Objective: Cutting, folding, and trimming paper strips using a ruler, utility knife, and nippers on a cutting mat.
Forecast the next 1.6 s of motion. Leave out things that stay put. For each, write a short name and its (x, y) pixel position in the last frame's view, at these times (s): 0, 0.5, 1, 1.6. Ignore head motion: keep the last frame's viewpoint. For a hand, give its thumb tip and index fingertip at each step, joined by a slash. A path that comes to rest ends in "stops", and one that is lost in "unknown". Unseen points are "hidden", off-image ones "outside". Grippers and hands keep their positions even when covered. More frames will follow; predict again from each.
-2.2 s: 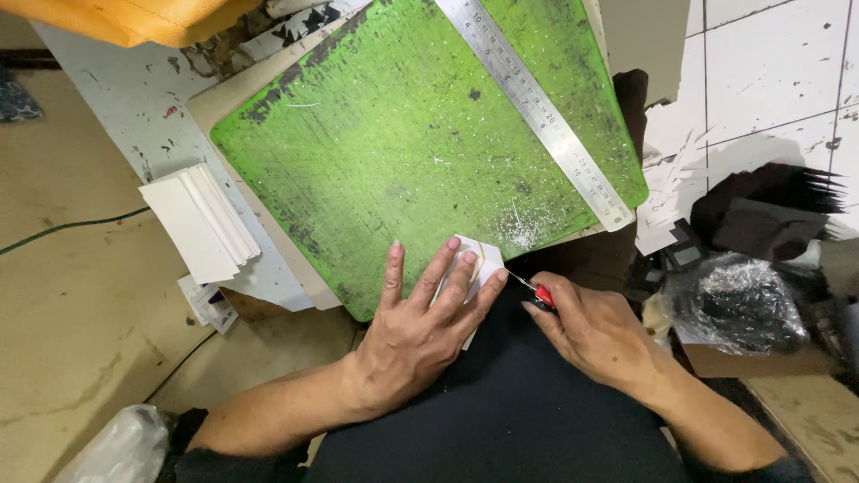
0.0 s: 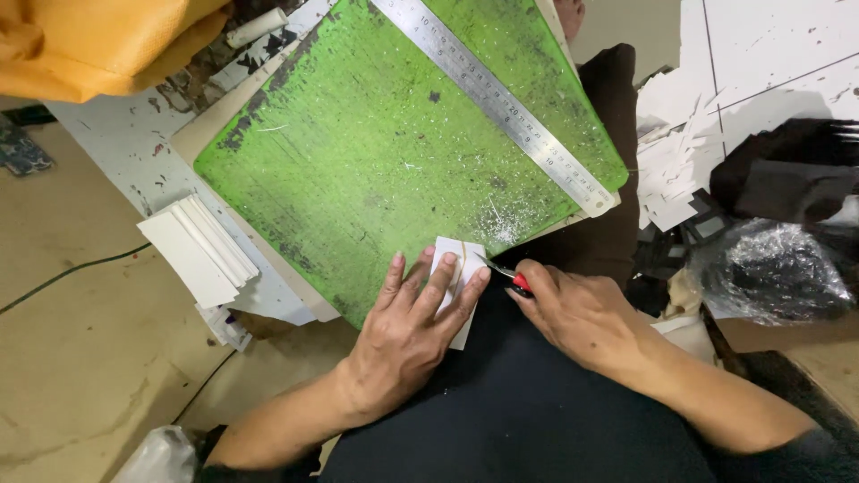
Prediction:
red and black utility knife: (518, 280) (517, 279) (521, 300) (497, 301)
right hand: (517, 299)/(524, 277) (516, 295)/(526, 280) (510, 319)/(520, 284) (486, 319)/(501, 283)

